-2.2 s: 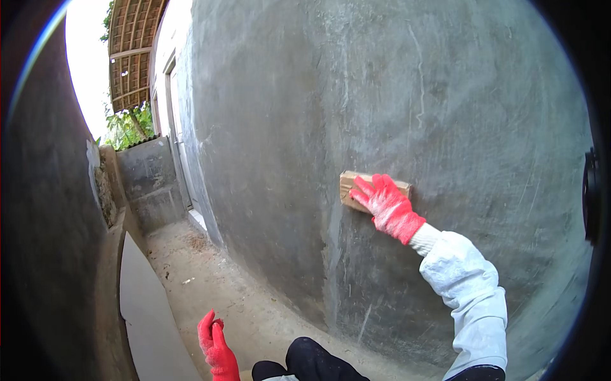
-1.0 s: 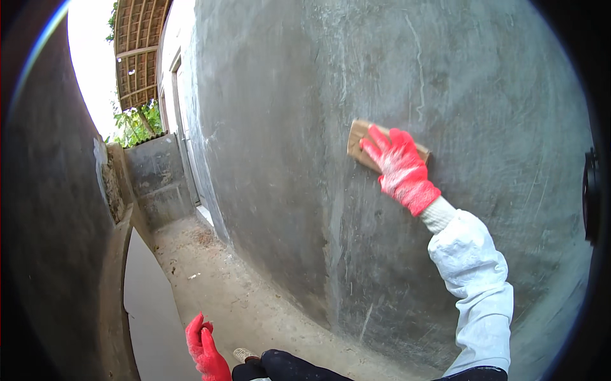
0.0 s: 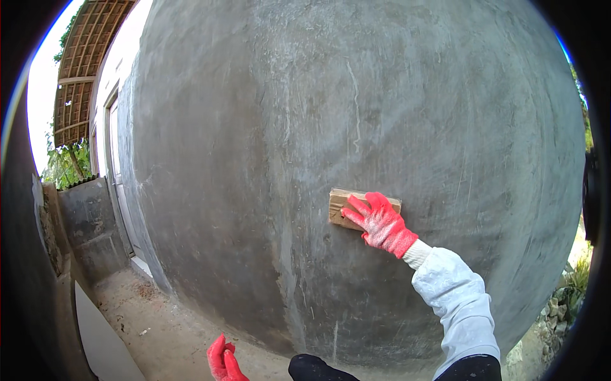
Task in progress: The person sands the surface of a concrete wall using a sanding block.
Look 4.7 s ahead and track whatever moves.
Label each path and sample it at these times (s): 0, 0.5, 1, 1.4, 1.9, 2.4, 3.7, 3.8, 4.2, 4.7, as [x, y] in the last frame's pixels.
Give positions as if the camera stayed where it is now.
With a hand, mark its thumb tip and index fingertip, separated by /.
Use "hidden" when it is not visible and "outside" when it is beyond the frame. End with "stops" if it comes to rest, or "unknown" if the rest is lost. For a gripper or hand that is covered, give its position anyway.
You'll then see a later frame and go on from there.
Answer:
wooden sanding block: [363, 211] [352, 146] [447, 155] [530, 159] [530, 173] [547, 139] [520, 214] [517, 223] [515, 191] [534, 182]
left hand: [227, 354]/[221, 340] [240, 321]/[241, 311] [325, 303]/[322, 293] [371, 278]/[374, 259] [412, 206]/[414, 181] [393, 200]/[395, 179] [392, 203]/[397, 183] [396, 203]/[400, 183] [392, 204]/[396, 183] [392, 206]/[396, 185]
right hand: [365, 234]/[348, 205] [350, 170]/[336, 132] [432, 178]/[447, 140] [519, 157]/[540, 144] [520, 175]/[541, 157] [535, 143]/[554, 128] [507, 230]/[529, 204] [505, 236]/[525, 209] [504, 205]/[524, 177] [524, 187]/[543, 165]

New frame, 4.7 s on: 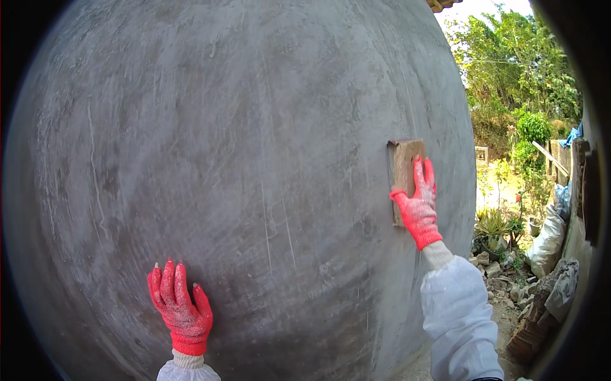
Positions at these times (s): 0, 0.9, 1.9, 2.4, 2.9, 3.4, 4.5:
wooden sanding block: [408, 182] [425, 146] [361, 192] [308, 232] [272, 279] [259, 283] [200, 258]
left hand: [191, 289]/[179, 267] [199, 288]/[188, 264] [200, 285]/[190, 263] [205, 285]/[194, 263] [208, 284]/[195, 263] [205, 285]/[188, 264] [249, 280]/[213, 257]
right hand: [393, 192]/[419, 157] [412, 148]/[435, 118] [350, 212]/[366, 163] [312, 261]/[305, 221] [286, 301]/[266, 272] [273, 302]/[248, 273] [221, 283]/[207, 251]

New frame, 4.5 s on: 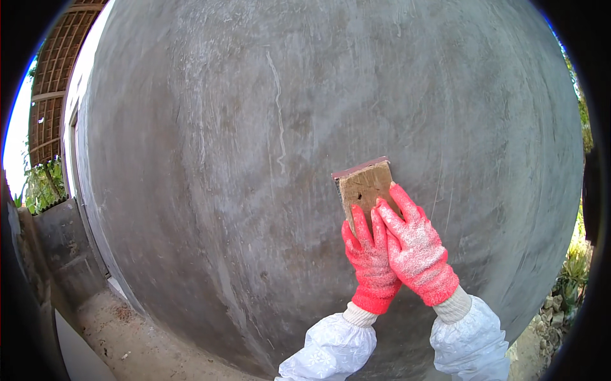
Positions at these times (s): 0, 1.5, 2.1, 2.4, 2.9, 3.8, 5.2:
wooden sanding block: [369, 208] [279, 221] [235, 154] [246, 218] [240, 202] [232, 178] [233, 218]
left hand: [400, 237]/[381, 209] [298, 231]/[275, 201] [254, 163]/[227, 134] [259, 224]/[240, 195] [251, 200]/[229, 172] [248, 186]/[222, 158] [248, 229]/[224, 206]
right hand: [385, 232]/[382, 202] [450, 182]/[446, 160] [450, 182]/[446, 163] [450, 183]/[445, 166] [449, 183]/[444, 168] [452, 179]/[446, 164] [444, 178]/[440, 165]

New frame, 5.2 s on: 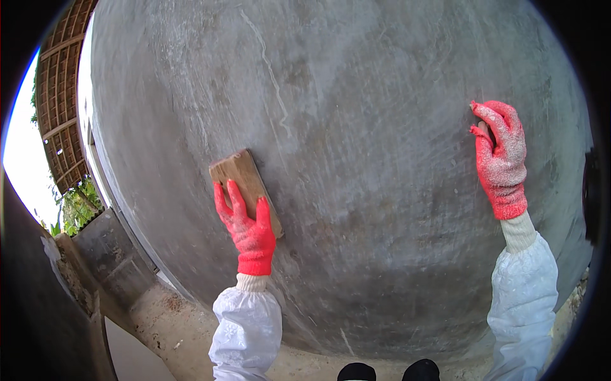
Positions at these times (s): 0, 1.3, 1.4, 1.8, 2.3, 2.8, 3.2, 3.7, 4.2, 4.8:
wooden sanding block: [245, 197] [271, 230] [281, 265] [274, 244] [265, 194] [258, 129] [256, 91] [285, 106] [326, 137] [314, 105]
left hand: [265, 206]/[233, 186] [283, 239]/[257, 219] [292, 270]/[270, 254] [286, 248]/[259, 231] [278, 204]/[247, 182] [274, 138]/[237, 110] [278, 100]/[238, 71] [304, 117]/[266, 81] [347, 149]/[315, 105] [338, 111]/[294, 76]
right hand: [483, 122]/[476, 105] [478, 125]/[476, 107] [476, 124]/[473, 106] [478, 126]/[476, 107] [474, 128]/[474, 110] [470, 130]/[473, 109] [468, 131]/[471, 109] [471, 129]/[472, 108] [467, 133]/[470, 110] [462, 134]/[469, 114]

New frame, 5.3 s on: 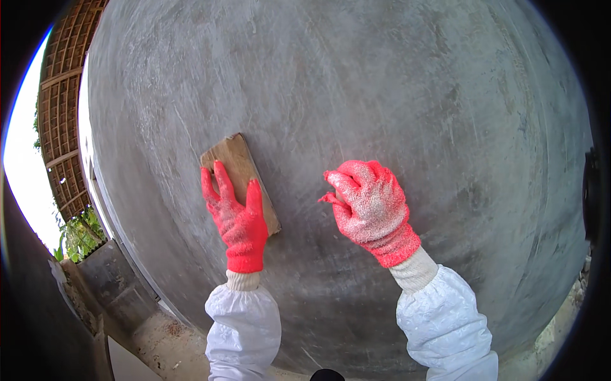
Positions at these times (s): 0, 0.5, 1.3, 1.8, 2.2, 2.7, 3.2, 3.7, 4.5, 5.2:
wooden sanding block: [240, 188] [264, 203] [303, 266] [320, 240] [314, 135] [323, 121] [357, 109] [393, 137] [439, 195] [448, 234]
left hand: [252, 191]/[217, 167] [298, 210]/[256, 181] [220, 216]/[202, 197] [229, 211]/[206, 191] [259, 185]/[234, 165] [266, 185]/[242, 164] [265, 186]/[243, 165] [260, 188]/[239, 167] unknown
right hand: [328, 198]/[330, 177] [301, 290]/[296, 258] [285, 264]/[274, 227] [307, 249]/[297, 201] [299, 146]/[287, 77] [304, 129]/[291, 60] [332, 109]/[326, 33] [372, 133]/[374, 57] [423, 192]/[442, 125] [442, 246]/[450, 197]

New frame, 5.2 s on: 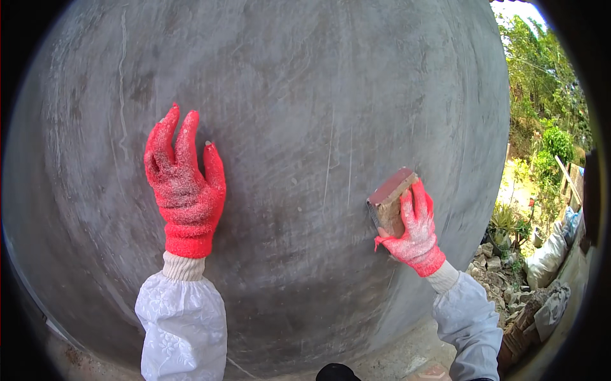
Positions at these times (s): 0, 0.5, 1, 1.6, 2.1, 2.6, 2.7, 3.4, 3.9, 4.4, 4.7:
wooden sanding block: [397, 209] [410, 210] [380, 237] [341, 266] [342, 269] [424, 216] [344, 266] [367, 255] [343, 272] [370, 249] [455, 199]
left hand: [204, 148]/[194, 113] [195, 149]/[187, 114] [185, 150]/[177, 118] [197, 148]/[193, 115] [196, 147]/[195, 114] [208, 149]/[214, 115] [201, 148]/[207, 115] [206, 146]/[212, 116] stops
right hand: [382, 223]/[408, 176] [396, 210]/[426, 170] [397, 195]/[427, 151] [342, 277]/[340, 249] [346, 273]/[360, 242] [414, 220]/[448, 196] [349, 277]/[363, 248] [362, 274]/[380, 244] [351, 285]/[355, 258] [368, 262]/[388, 231] [442, 197]/[472, 179]

